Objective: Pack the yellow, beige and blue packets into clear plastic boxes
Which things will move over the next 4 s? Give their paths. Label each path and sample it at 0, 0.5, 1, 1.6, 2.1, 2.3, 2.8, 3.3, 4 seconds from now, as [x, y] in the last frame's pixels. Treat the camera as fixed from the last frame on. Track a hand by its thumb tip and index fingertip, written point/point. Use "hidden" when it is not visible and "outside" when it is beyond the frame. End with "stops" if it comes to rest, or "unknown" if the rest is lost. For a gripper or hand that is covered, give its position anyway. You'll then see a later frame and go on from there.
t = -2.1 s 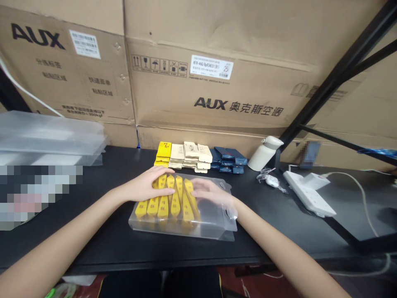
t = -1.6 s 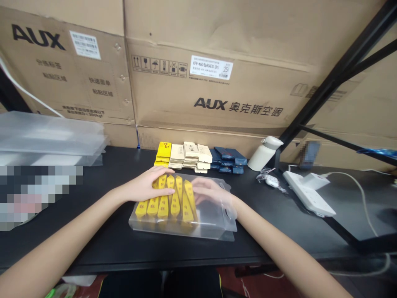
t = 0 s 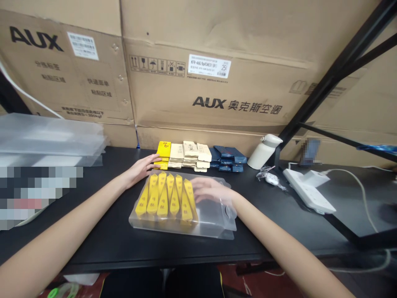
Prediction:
clear plastic box: [182, 206] [182, 206] [182, 206] [182, 206] [181, 202] [180, 202] [181, 202] [163, 191] [162, 191]
yellow packet: [164, 149] [156, 151] [153, 151] [184, 170] [194, 178] [205, 176] [202, 173] [204, 177] [225, 190]
left hand: [155, 154]/[161, 155] [148, 154]/[145, 156] [144, 157]/[143, 152] [170, 169]/[170, 164] [173, 178]/[174, 168] [172, 181]/[173, 170] [170, 179]/[171, 172] [155, 171]/[155, 165] [155, 171]/[155, 166]
right hand: [194, 195]/[187, 186] [203, 197]/[190, 189] [225, 186]/[224, 192] [207, 172]/[202, 164] [208, 170]/[202, 160] [210, 169]/[203, 159] [213, 166]/[210, 163] [210, 171]/[207, 165] [213, 182]/[213, 179]

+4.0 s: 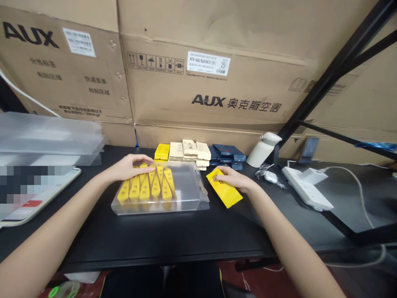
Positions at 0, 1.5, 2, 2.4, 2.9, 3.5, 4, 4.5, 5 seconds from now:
clear plastic box: [161, 190] [161, 190] [162, 192] [163, 196] [165, 195] [173, 199] stops
yellow packet: [224, 188] [209, 189] [208, 191] [206, 191] [197, 195] [191, 177] [183, 185] [191, 180] [207, 191]
left hand: [154, 169]/[154, 164] [154, 170]/[156, 165] [156, 171]/[156, 166] [158, 173]/[158, 168] [159, 173]/[159, 168] [165, 175]/[165, 170] stops
right hand: [212, 180]/[212, 177] [204, 181]/[200, 175] [201, 180]/[196, 179] [197, 180]/[209, 182] [200, 194]/[192, 180] [198, 174]/[199, 175] [189, 204]/[180, 181] [197, 182]/[196, 184] [210, 178]/[210, 179]

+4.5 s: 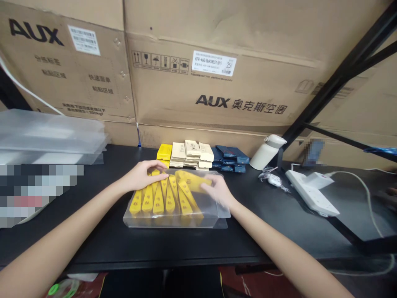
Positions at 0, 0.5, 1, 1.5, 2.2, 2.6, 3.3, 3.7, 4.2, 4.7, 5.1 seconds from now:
yellow packet: [194, 182] [210, 193] [197, 200] [194, 206] stops
yellow packet: [164, 151] [164, 151] [164, 151] [164, 151] [164, 151] [164, 151] [165, 151] [160, 151] [157, 149] [151, 145] [168, 132]
left hand: [169, 176]/[168, 171] [168, 175]/[167, 171] [169, 175]/[168, 171] [171, 177]/[169, 173] [163, 163]/[163, 161] [163, 163]/[165, 159] [163, 163]/[163, 162] [159, 162]/[160, 159] [160, 160]/[158, 156] [154, 157]/[146, 142] [160, 159]/[155, 133]
right hand: [200, 184]/[199, 185] [213, 181]/[213, 181] [197, 195]/[192, 179] [190, 196]/[188, 192] [195, 180]/[197, 187] [195, 180]/[197, 187] [195, 181]/[196, 186] [195, 181]/[196, 186] [195, 181]/[196, 187] [209, 194]/[206, 198] [229, 159]/[229, 163]

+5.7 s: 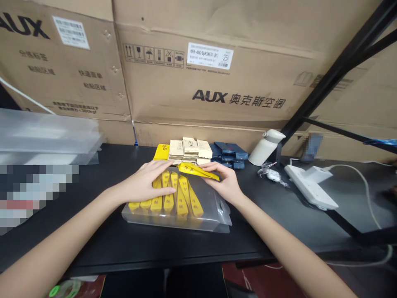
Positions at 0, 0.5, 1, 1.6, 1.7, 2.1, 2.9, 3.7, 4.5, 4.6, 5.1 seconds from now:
clear plastic box: [176, 201] [158, 194] [155, 194] [155, 193] [155, 193] [155, 193] [166, 195] stops
yellow packet: [198, 171] [223, 164] [206, 175] [199, 174] [196, 182] [197, 180] [178, 178] stops
left hand: [174, 190]/[175, 161] [158, 185]/[154, 165] [152, 185]/[152, 166] [152, 185]/[152, 166] [153, 184]/[151, 166] [152, 184]/[153, 167] [165, 185]/[162, 166] [149, 152]/[159, 160] [155, 157]/[159, 158] [154, 157]/[159, 157] [154, 161]/[160, 160]
right hand: [202, 178]/[203, 173] [227, 157]/[228, 156] [208, 168]/[210, 167] [206, 174]/[202, 171] [206, 179]/[201, 175] [206, 182]/[201, 178] [196, 200]/[188, 188] [196, 188]/[190, 184] [195, 187]/[190, 183] stops

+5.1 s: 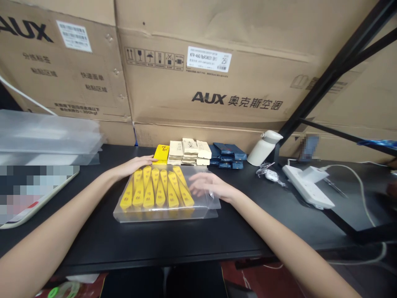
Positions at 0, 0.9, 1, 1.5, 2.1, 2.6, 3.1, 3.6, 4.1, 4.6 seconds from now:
yellow packet: [161, 152] [161, 151] [162, 151] [160, 148] [179, 160] [192, 174] [218, 161] [211, 175] [200, 173] [193, 179]
left hand: [155, 161]/[160, 161] [154, 155]/[159, 152] [154, 154]/[159, 151] [153, 150]/[157, 146] [153, 148]/[179, 160] [147, 148]/[179, 172] [167, 183]/[167, 165] [161, 181]/[161, 163] stops
right hand: [195, 186]/[189, 181] [195, 185]/[189, 180] [195, 186]/[189, 180] [195, 185]/[189, 180] [207, 170]/[208, 161] [198, 181]/[196, 170] [224, 156]/[225, 157] [216, 167]/[214, 167] [206, 173]/[202, 169] [201, 187]/[196, 180]

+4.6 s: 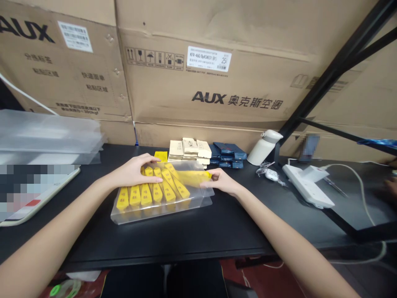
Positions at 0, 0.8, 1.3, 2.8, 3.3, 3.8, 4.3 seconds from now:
yellow packet: [193, 178] [188, 183] [189, 189] stops
yellow packet: [161, 156] [161, 156] [161, 156] [160, 155] [153, 154] [150, 157] [147, 156]
left hand: [161, 180]/[161, 163] [161, 180]/[161, 164] [161, 177]/[161, 164] [168, 169]/[164, 162] [162, 162]/[157, 161] [162, 163]/[153, 162] [159, 164]/[153, 156]
right hand: [200, 187]/[196, 180] [202, 198]/[193, 189] [203, 201]/[191, 192] [203, 201]/[190, 189] stops

